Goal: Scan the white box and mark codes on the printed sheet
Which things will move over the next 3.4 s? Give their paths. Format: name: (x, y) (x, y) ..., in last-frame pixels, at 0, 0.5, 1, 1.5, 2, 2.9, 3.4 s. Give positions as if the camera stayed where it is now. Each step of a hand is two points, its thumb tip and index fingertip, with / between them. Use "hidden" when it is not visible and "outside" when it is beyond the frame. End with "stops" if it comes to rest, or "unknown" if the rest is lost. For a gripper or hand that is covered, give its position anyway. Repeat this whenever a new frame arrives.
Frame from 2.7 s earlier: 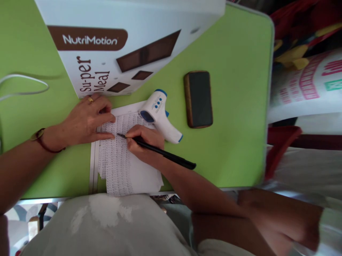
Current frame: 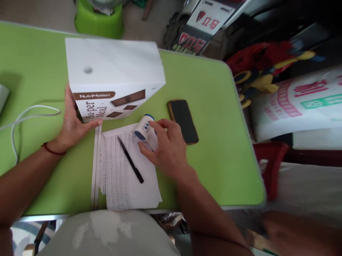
white and blue handheld scanner: (148, 133) (166, 127) (149, 123) (128, 119) stops
right hand: (140, 140)/(145, 124) (143, 139)/(151, 130) unknown

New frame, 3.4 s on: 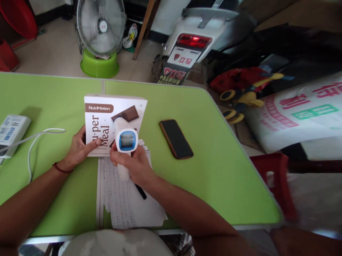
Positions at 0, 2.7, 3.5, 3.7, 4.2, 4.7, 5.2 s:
white NutriMotion box: (113, 125) (118, 112) stops
white and blue handheld scanner: (126, 142) (147, 153) stops
black pen: (139, 189) hidden (152, 175) stops
left hand: (104, 139)/(98, 130) (120, 170)/(115, 155) stops

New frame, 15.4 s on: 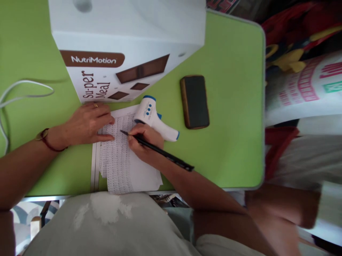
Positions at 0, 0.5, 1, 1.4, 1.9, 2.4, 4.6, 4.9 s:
white NutriMotion box: (122, 43) (122, 43) (115, 61) (111, 72) (110, 71) (111, 71) hidden hidden
white and blue handheld scanner: (154, 118) (154, 118) (149, 113) (170, 94) (139, 89) (140, 88) (147, 112) (148, 109)
black pen: (157, 149) (123, 154) stops
right hand: (129, 136)/(128, 139) (129, 140)/(116, 139) (149, 125)/(151, 112) (135, 121)/(129, 113) (109, 112)/(113, 109) (110, 110)/(116, 112) (140, 124)/(147, 116) (140, 122)/(148, 112)

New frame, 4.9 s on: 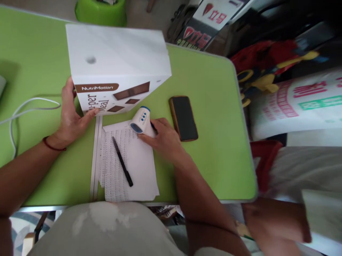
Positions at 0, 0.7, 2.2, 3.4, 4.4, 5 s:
black pen: (122, 161) (134, 155) (147, 151) (149, 152) (151, 153) (148, 153)
right hand: (137, 134)/(144, 125) (130, 149)/(121, 142) (125, 142)/(123, 145) (127, 142)/(126, 145) (128, 143)/(128, 146) (126, 144)/(124, 147)

